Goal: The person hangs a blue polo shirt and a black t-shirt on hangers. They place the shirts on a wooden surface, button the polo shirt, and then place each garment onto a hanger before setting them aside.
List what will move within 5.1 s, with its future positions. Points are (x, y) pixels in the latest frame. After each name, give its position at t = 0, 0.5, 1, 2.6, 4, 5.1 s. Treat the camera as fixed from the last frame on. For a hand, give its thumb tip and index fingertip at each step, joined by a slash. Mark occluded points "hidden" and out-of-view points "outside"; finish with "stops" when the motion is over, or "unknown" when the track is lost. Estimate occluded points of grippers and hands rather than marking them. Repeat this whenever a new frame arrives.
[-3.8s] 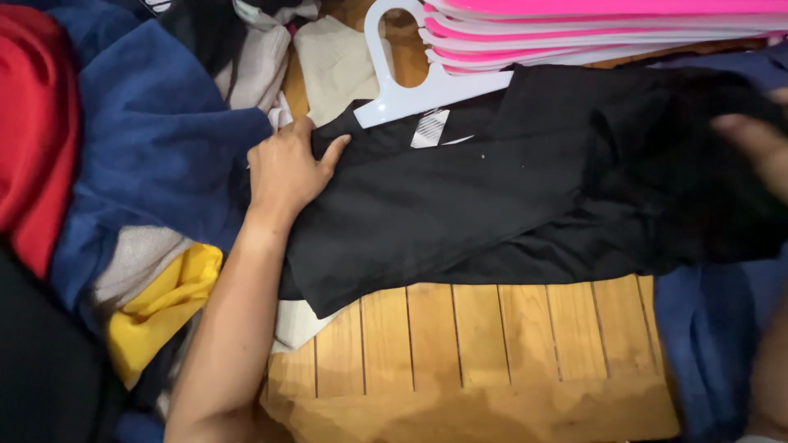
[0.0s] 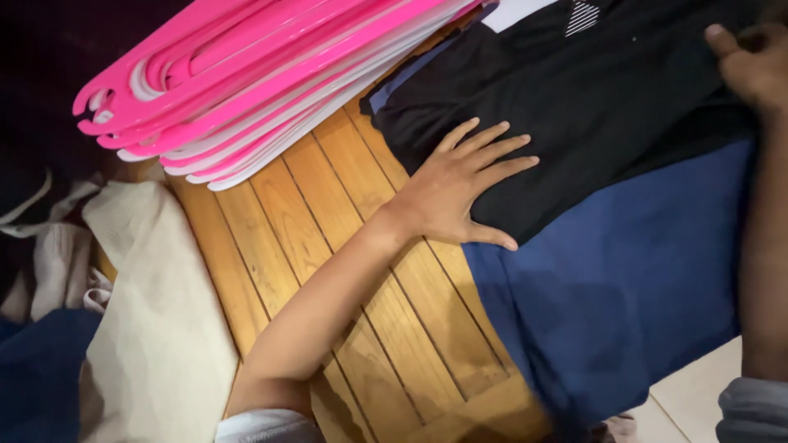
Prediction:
black t-shirt: (591, 111) (581, 106) (579, 109) (605, 237) (626, 200) (620, 211)
white plastic hanger: (517, 11) (508, 19) (515, 14) (531, 1) stops
left hand: (515, 255)/(538, 162) (508, 188)/(524, 167) (457, 120)/(464, 124) outside (449, 94)/(427, 97) (429, 83)/(410, 82)

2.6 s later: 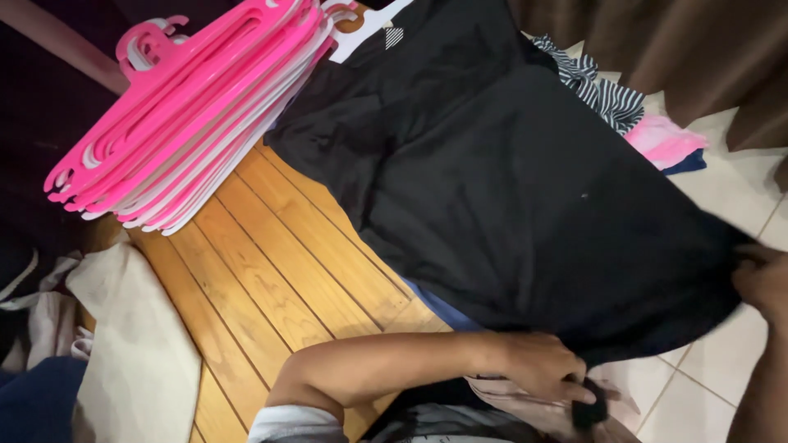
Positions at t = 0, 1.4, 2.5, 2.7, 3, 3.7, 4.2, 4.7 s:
black t-shirt: (505, 191) (454, 138) (464, 151) (457, 160) (465, 158) (456, 168) (461, 156) (465, 153)
left hand: (597, 399)/(571, 390) (321, 109)/(307, 116) (306, 107)/(293, 110) (316, 101)/(302, 90) (331, 96)/(316, 76) (335, 80)/(337, 76) (335, 101)/(315, 97) (347, 124)/(300, 86)
right hand: (731, 264)/(725, 247) (344, 134)/(336, 109) (383, 121)/(395, 103) (383, 103)/(389, 79) (382, 74)/(386, 42) (365, 41)/(369, 32) (424, 52)/(418, 26) (435, 56)/(420, 28)

